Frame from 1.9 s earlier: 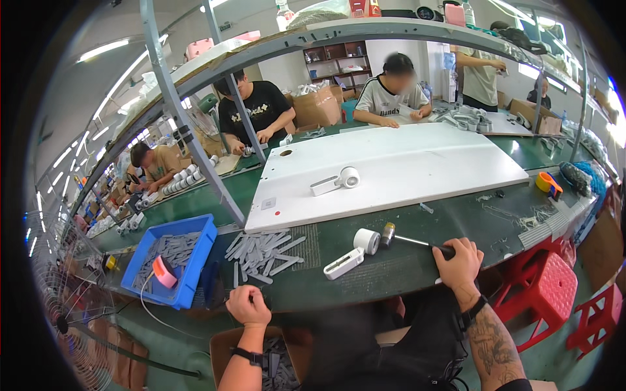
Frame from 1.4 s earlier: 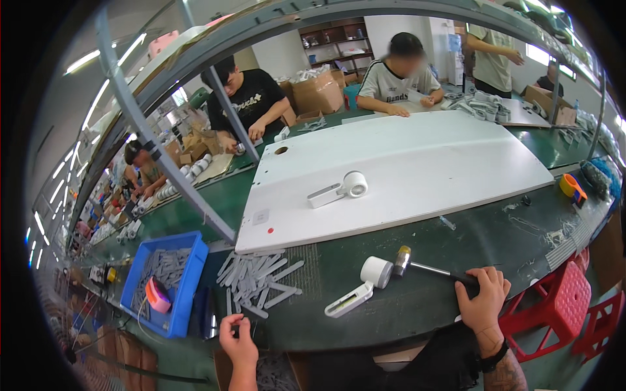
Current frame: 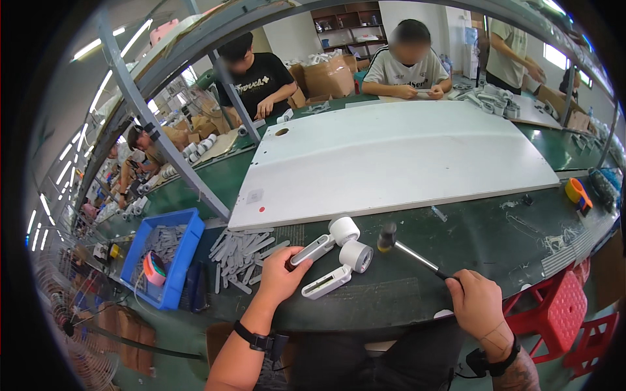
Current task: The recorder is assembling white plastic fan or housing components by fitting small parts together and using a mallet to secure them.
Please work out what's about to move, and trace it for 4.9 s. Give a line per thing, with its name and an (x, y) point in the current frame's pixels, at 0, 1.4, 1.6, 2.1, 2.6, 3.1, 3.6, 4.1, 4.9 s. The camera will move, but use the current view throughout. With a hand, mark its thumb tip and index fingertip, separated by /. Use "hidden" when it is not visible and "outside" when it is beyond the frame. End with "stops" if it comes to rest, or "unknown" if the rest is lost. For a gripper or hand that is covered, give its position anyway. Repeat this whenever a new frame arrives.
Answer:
mallet with yellow and black head: (419, 258) (414, 234) (429, 237) (427, 245) (425, 246) (420, 245) (414, 247) stops
white handheld fan: (326, 241) (319, 252) (316, 262) (334, 260) stops
white handheld fan: hidden hidden hidden (260, 112) (260, 112) (260, 112) (292, 231) (320, 228) (333, 232)
left hand: (311, 262)/(305, 251) (289, 246)/(303, 251) (296, 273)/(298, 262) (317, 263)/(311, 257) (269, 256)/(254, 237) (282, 261)/(265, 231) (285, 236)/(270, 212) (334, 232)/(318, 207) (341, 241)/(331, 212)
right hand: (447, 285)/(457, 280) (435, 271)/(436, 247) (454, 271)/(455, 250) (453, 274)/(453, 255) (450, 274)/(451, 255) (449, 275)/(449, 256) (444, 276)/(444, 258) stops

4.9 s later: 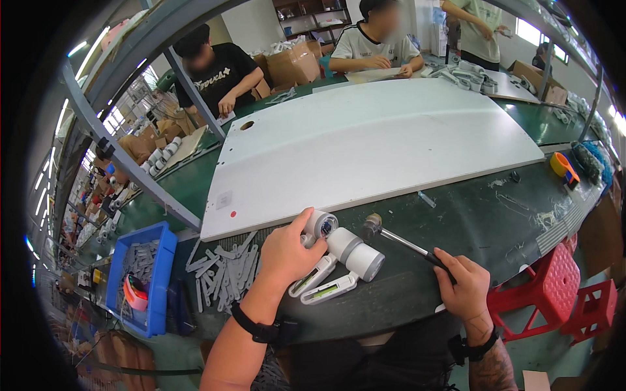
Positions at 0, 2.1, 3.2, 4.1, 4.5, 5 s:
mallet with yellow and black head: (405, 242) (334, 330) (405, 286) (391, 287) (391, 286) (373, 297)
gray plastic cover strip: hidden hidden (337, 287) (332, 285) (328, 285) (322, 296)
left hand: (324, 240)/(309, 209) (269, 272)/(263, 264) (344, 289)/(344, 278) (348, 292)/(338, 279) (349, 290)/(336, 275) (337, 304)/(324, 295)
right hand: (441, 270)/(440, 250) (370, 286)/(357, 267) (436, 323)/(431, 286) (428, 323)/(415, 291) (431, 320)/(417, 286) (420, 331)/(404, 298)

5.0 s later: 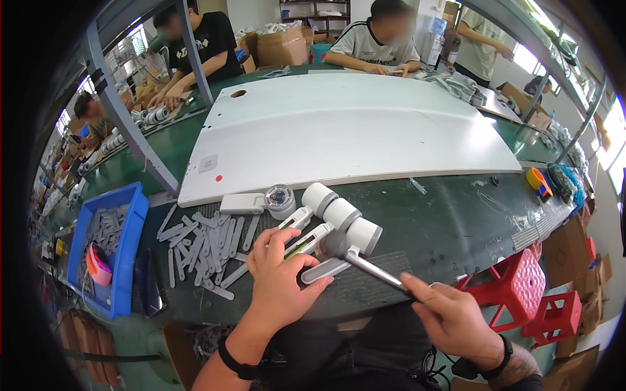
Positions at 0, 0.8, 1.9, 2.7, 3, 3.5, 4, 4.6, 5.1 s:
mallet with yellow and black head: (375, 271) (358, 280) (432, 254) (365, 244) (431, 256) (430, 268) (404, 273) (396, 278) (373, 262)
white handheld fan: (346, 257) (346, 257) (344, 277) stops
white handheld fan: (324, 230) (324, 230) (323, 255) (330, 261) stops
white handheld fan: (304, 213) (304, 213) (315, 230) (319, 237) stops
gray plastic cover strip: (324, 269) (324, 269) (318, 278) (324, 286) stops
gray plastic cover strip: hidden hidden hidden hidden hidden (277, 263) (278, 274) (308, 269) (310, 268)
left hand: (326, 282)/(313, 272) (324, 282)/(309, 271) (319, 291)/(306, 250) (340, 289)/(317, 252) (238, 279)/(232, 274) (288, 266)/(284, 252) (300, 261)/(298, 250) (320, 270)/(319, 259) (315, 271)/(315, 263)
right hand: (420, 306)/(409, 271) (404, 315)/(386, 282) (438, 301)/(447, 265) (366, 296)/(385, 248) (417, 302)/(430, 264) (426, 309)/(430, 290) (415, 313)/(420, 294) (418, 314)/(417, 296) (412, 304)/(405, 268)

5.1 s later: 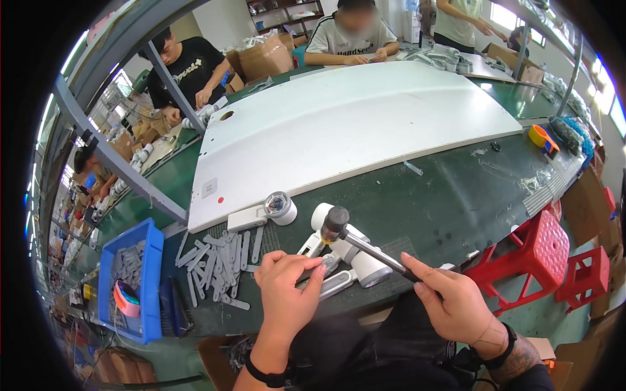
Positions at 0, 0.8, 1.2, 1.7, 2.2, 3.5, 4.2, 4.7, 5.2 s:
mallet with yellow and black head: (373, 252) (313, 331) (310, 332) (295, 330) (328, 311) (308, 328) (365, 321) (435, 263) (374, 262)
gray plastic cover strip: (316, 268) (273, 281) (274, 281) (274, 277) (263, 271) (292, 293) (273, 289) (308, 266) (309, 269)
left hand: (321, 270)/(320, 262) (298, 284)/(277, 261) (298, 288)/(280, 262) (295, 287)/(282, 257) (262, 274)/(266, 259) (305, 308)/(304, 294) (284, 291)/(285, 285) (322, 265)/(322, 255) (325, 269)/(320, 262)
right hand: (420, 289)/(406, 254) (333, 287)/(318, 280) (332, 287)/(318, 280) (333, 286)/(322, 280) (385, 271)/(360, 256) (328, 296)/(323, 286) (408, 291)/(389, 274) (446, 288)/(445, 281) (423, 290)/(407, 256)

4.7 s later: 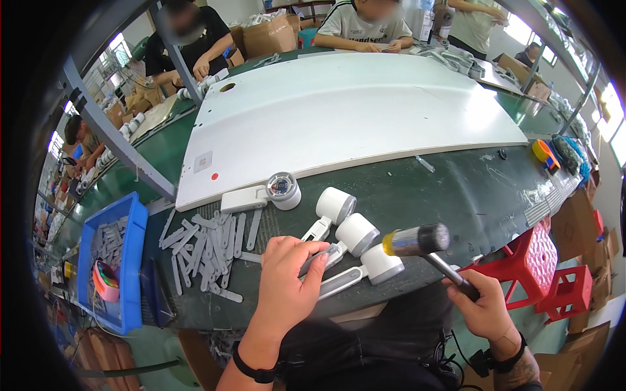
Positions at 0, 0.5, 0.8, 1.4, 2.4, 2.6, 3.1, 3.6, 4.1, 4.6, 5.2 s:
mallet with yellow and black head: (440, 264) (381, 260) (399, 228) (380, 241) (368, 264) (351, 265) (344, 279) (422, 244) (417, 252) (419, 249) (370, 226)
gray plastic cover strip: hidden hidden hidden hidden hidden hidden hidden hidden (197, 225) (300, 235) (301, 237)
left hand: (326, 259)/(326, 248) (327, 263)/(323, 255) (331, 263)/(322, 257) (321, 276)/(304, 262) (314, 279)/(302, 271) (311, 280)/(298, 272) (315, 280)/(301, 262) (225, 228)/(218, 229) (201, 231)/(200, 234) (301, 230)/(298, 217) (304, 234)/(299, 225)
right hand: (450, 291)/(448, 284) (430, 292)/(417, 255) (439, 280)/(431, 239) (432, 284)/(415, 248) (416, 307)/(397, 274) (414, 302)/(387, 272) (401, 311)/(377, 282) (450, 287)/(444, 255) (445, 290)/(440, 257) (448, 289)/(443, 256) (414, 263)/(401, 227)

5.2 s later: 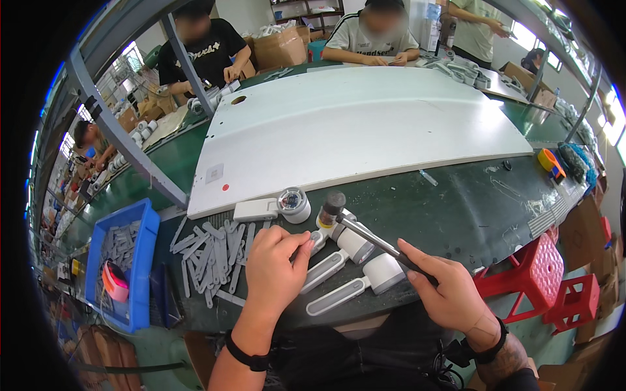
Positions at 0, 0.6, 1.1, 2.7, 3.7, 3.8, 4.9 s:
mallet with yellow and black head: (373, 239) (356, 239) (352, 237) (367, 222) (487, 188) (487, 188) (479, 194)
left hand: (310, 245)/(306, 236) (314, 250)/(304, 248) (318, 257)/(304, 244) (305, 278)/(287, 258) (308, 147)/(302, 137) (290, 155)/(286, 145) (240, 266)/(234, 262)
right hand: (414, 275)/(402, 239) (406, 270)/(386, 241) (407, 266)/(384, 235) (416, 263)/(398, 226) (501, 221)/(506, 200) (502, 221)/(507, 201) (499, 222)/(500, 204)

